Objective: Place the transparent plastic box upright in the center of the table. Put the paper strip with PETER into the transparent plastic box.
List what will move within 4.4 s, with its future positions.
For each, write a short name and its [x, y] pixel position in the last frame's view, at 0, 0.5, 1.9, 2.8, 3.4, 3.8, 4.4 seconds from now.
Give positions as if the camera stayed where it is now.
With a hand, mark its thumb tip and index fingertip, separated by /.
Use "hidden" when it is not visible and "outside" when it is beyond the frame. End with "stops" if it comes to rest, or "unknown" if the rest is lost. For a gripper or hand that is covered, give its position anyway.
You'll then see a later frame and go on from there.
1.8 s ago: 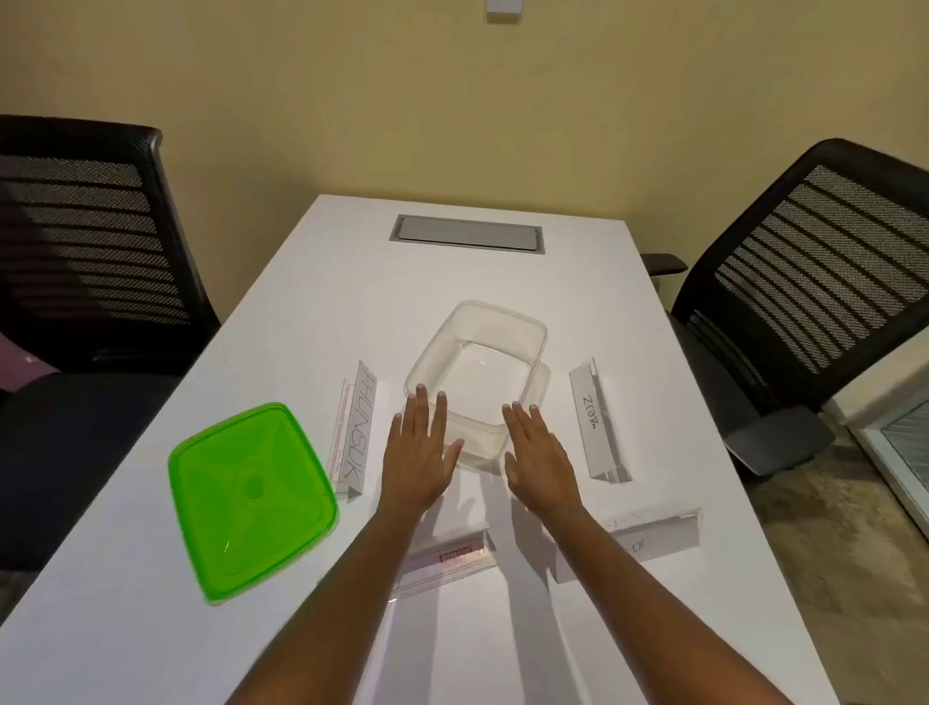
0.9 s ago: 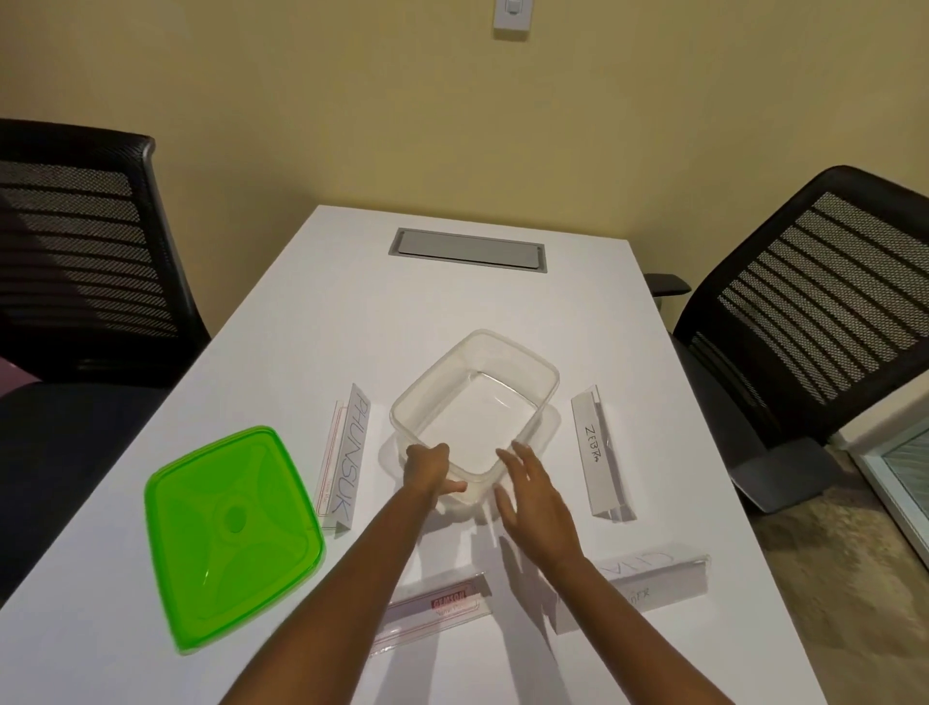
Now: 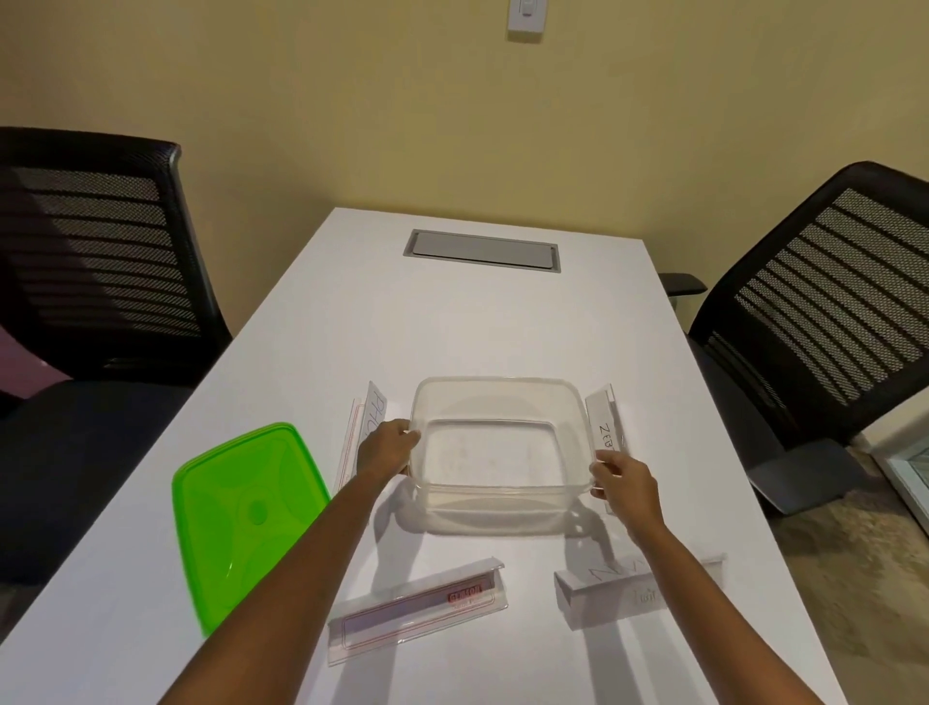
PETER name strip: [418, 609] [418, 609] [359, 539] [498, 437] [514, 454] [509, 471] [509, 475]
left hand: [415, 429]/[414, 429] [379, 484]/[387, 481] [262, 551]/[270, 528] [402, 438]/[398, 390] [440, 443]/[439, 436] [448, 466]/[444, 455] [452, 462]/[445, 448]
right hand: [598, 467]/[597, 457] [592, 494]/[591, 490] [457, 540]/[450, 533] [582, 442]/[582, 404] [579, 437]/[574, 427] [556, 466]/[558, 467] [558, 461]/[558, 469]

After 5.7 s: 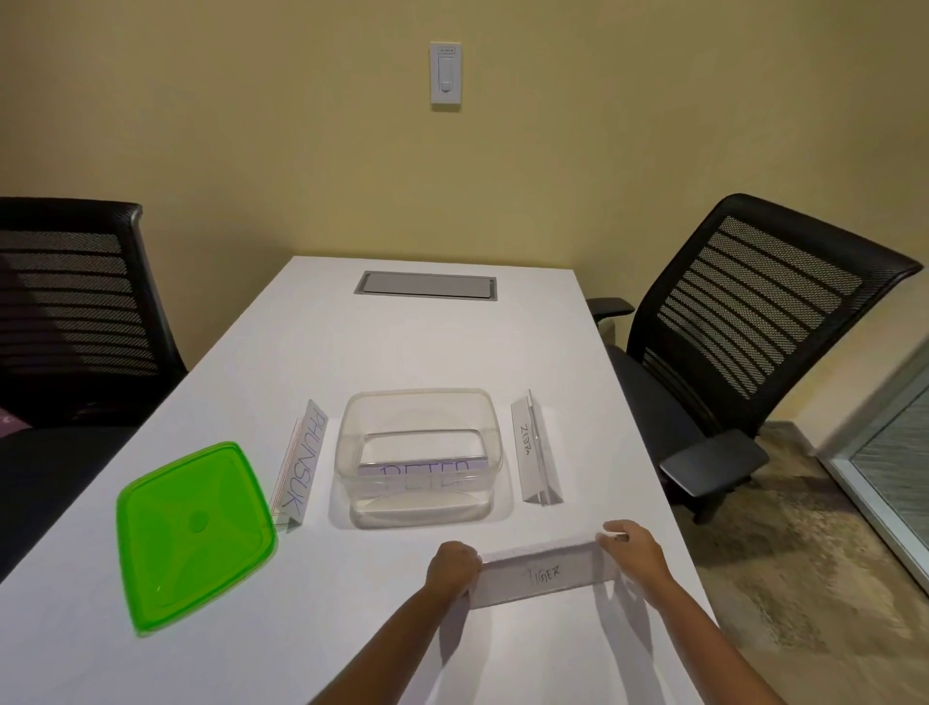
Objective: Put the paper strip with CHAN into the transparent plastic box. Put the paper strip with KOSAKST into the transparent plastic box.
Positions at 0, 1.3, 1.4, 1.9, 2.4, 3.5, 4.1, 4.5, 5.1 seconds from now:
CHAN name strip: [541, 571] [507, 478] [505, 473] [448, 425] [435, 402] [424, 443] [426, 451] [424, 451] [418, 449]
left hand: [473, 562]/[484, 565] [497, 499]/[499, 494] [495, 493]/[503, 482] [461, 447]/[463, 434] [373, 405]/[338, 358] [377, 447]/[384, 427] [378, 444]/[388, 431] [379, 440]/[390, 433] [474, 417]/[485, 397]
right hand: [602, 538]/[608, 531] [541, 389]/[527, 387] [525, 394]/[514, 367] [459, 469]/[465, 440] [478, 425]/[474, 381] [460, 438]/[449, 417] [467, 446]/[454, 428] [461, 435]/[449, 424] [550, 429]/[541, 422]

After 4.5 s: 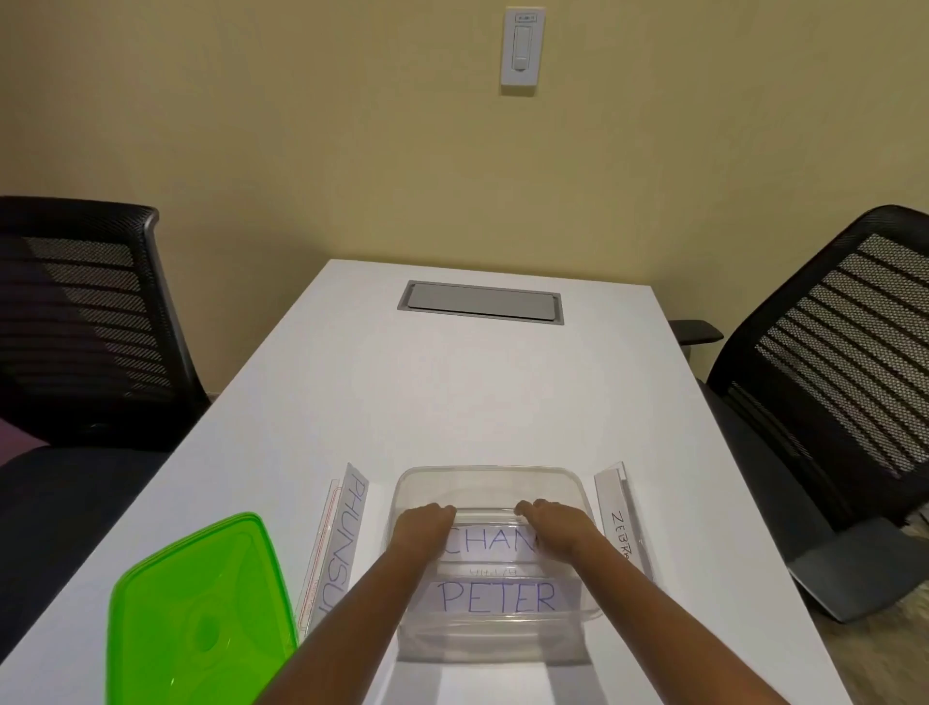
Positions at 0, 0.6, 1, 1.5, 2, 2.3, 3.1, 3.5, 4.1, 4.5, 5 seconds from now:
KOSAKST name strip: [621, 528] [621, 528] [621, 528] [636, 540] [666, 561] [659, 566] [746, 608] [686, 580] [586, 574] [532, 550] [504, 556]
left hand: [434, 525]/[445, 511] [578, 539]/[589, 504] [676, 631]/[660, 581] [657, 605]/[629, 581] [657, 618]/[644, 604] [673, 629]/[632, 613] [705, 620]/[723, 649] [623, 559]/[642, 573] [519, 588]/[502, 558] [438, 550]/[448, 553] [423, 545]/[422, 515]
right hand: [538, 526]/[520, 503] [681, 557]/[663, 541] [693, 636]/[695, 607] [665, 639]/[658, 600] [664, 659]/[674, 651] [682, 672]/[678, 648] [817, 589]/[830, 570] [781, 583]/[761, 563] [690, 582]/[678, 558] [617, 562]/[640, 500] [589, 554]/[579, 525]

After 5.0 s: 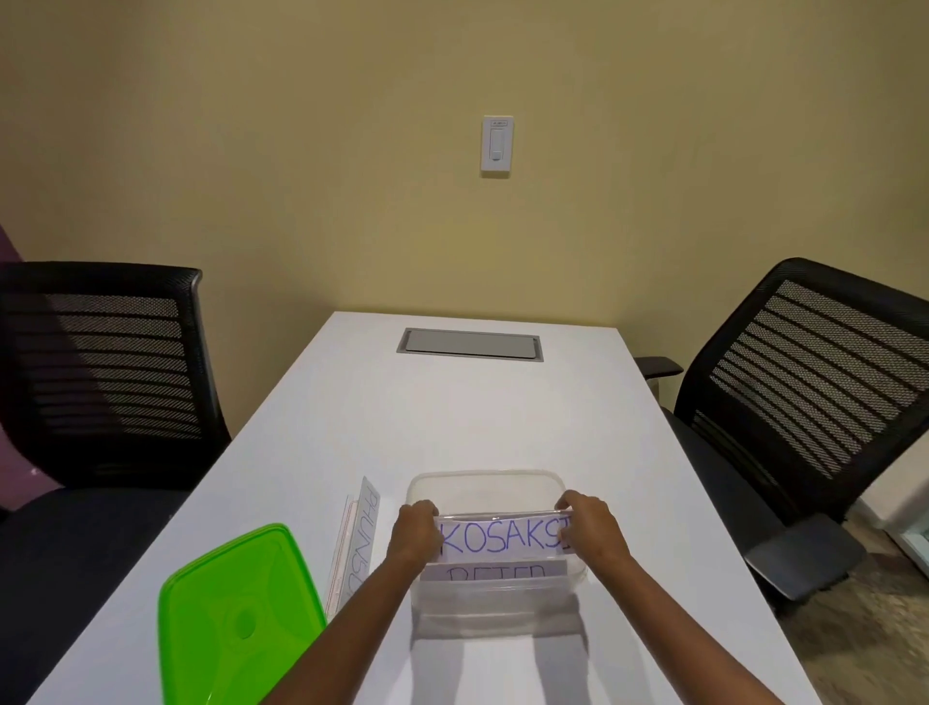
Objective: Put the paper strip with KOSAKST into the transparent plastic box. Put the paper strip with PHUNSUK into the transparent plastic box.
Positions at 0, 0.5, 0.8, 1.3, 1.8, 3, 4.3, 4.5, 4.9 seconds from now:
KOSAKST name strip: [501, 535] [497, 569] [497, 572] stops
PHUNSUK name strip: [356, 548] [356, 548] [356, 548] [356, 548] [355, 549] [378, 486] [493, 502] [494, 508] [487, 522]
left hand: [434, 532]/[431, 511] [442, 553]/[433, 543] [443, 560]/[435, 546] [374, 532]/[373, 506] [343, 602]/[348, 599] [415, 511]/[409, 515] [449, 516]/[452, 470] [455, 522]/[454, 483] [455, 539]/[448, 505]
right hand: [569, 531]/[560, 511] [564, 537]/[557, 535] [561, 550]/[555, 541] [459, 521]/[450, 515] [379, 560]/[369, 555] [425, 495]/[428, 508] [539, 518]/[528, 475] [538, 522]/[524, 488] [533, 515]/[517, 497]

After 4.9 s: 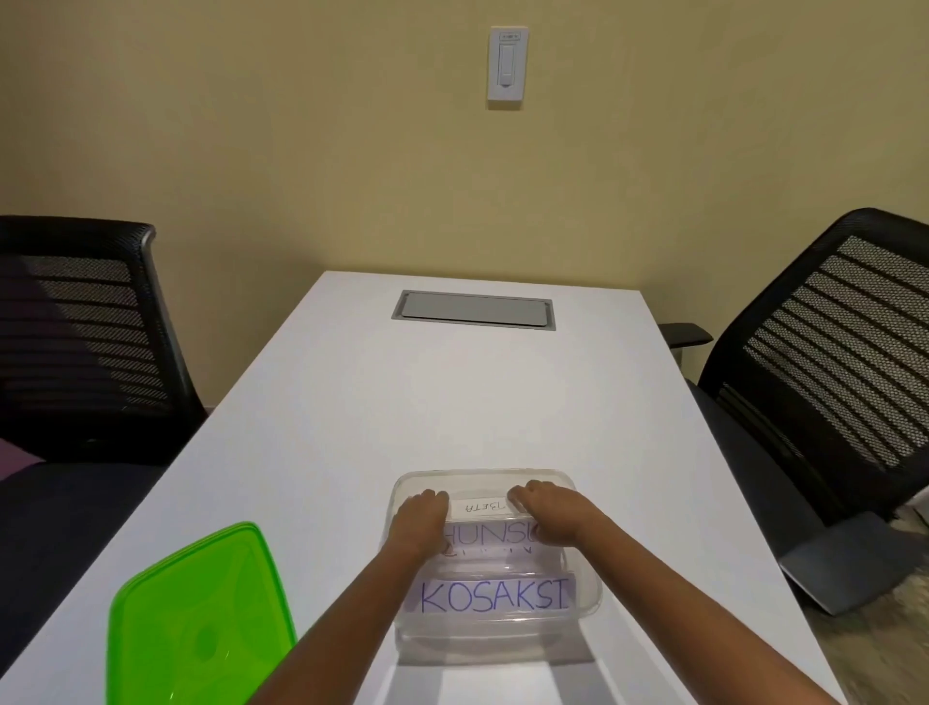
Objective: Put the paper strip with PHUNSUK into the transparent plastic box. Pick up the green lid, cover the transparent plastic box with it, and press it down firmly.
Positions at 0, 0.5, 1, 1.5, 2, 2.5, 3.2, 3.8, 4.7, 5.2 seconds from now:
PHUNSUK name strip: [485, 526] [482, 541] [482, 545] stops
green plastic lid: [205, 637] [205, 637] [205, 637] [205, 637] [205, 637] [213, 648] [208, 608] [297, 472] [494, 474] [488, 522]
left hand: [447, 546]/[441, 504] [445, 548]/[439, 514] [440, 543]/[437, 511] [388, 510]/[400, 477] [260, 627]/[234, 585] [264, 683]/[237, 641] outside/[267, 656] [194, 476]/[187, 440] [376, 542]/[383, 530] [387, 582]/[380, 597]
right hand: [539, 521]/[520, 497] [531, 534]/[511, 510] [529, 538]/[508, 514] [492, 509]/[481, 481] [323, 593]/[307, 566] [309, 684]/[306, 700] [275, 615]/[274, 622] [426, 490]/[428, 475] [596, 495]/[587, 491] [588, 538]/[582, 538]

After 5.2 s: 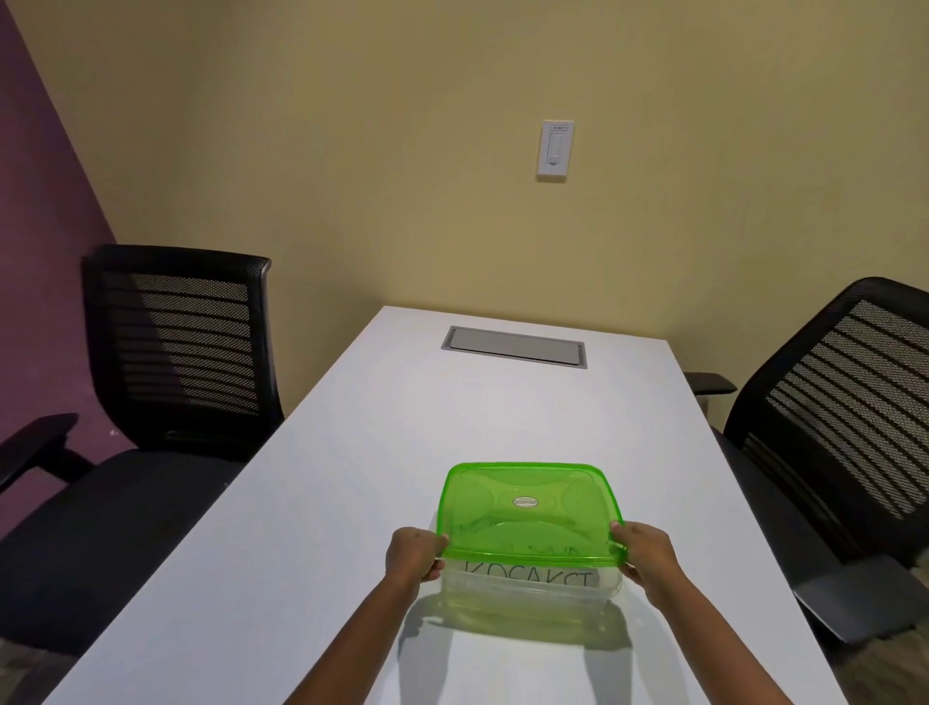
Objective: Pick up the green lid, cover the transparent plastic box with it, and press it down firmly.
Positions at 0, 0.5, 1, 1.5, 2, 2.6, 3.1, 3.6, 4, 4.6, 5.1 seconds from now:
green plastic lid: [527, 509] [526, 518] [527, 522] [527, 523] [526, 523] [526, 526] stops
left hand: [445, 544]/[442, 550] [450, 546]/[437, 559] [450, 558]/[432, 558] [447, 560]/[439, 558] [462, 549]/[450, 558] [454, 566]/[443, 566] [454, 566]/[448, 566] [448, 487]/[442, 506] [450, 471]/[448, 483] [453, 472]/[453, 485] [463, 476]/[446, 461]
right hand: [612, 529]/[607, 532] [617, 562]/[620, 552] [617, 574]/[620, 565] [618, 576]/[620, 564] [616, 574]/[614, 568] [607, 575]/[612, 586] [610, 575]/[619, 590] [598, 491]/[605, 517] [584, 482]/[599, 495] [589, 488]/[592, 492] [589, 486]/[598, 478]

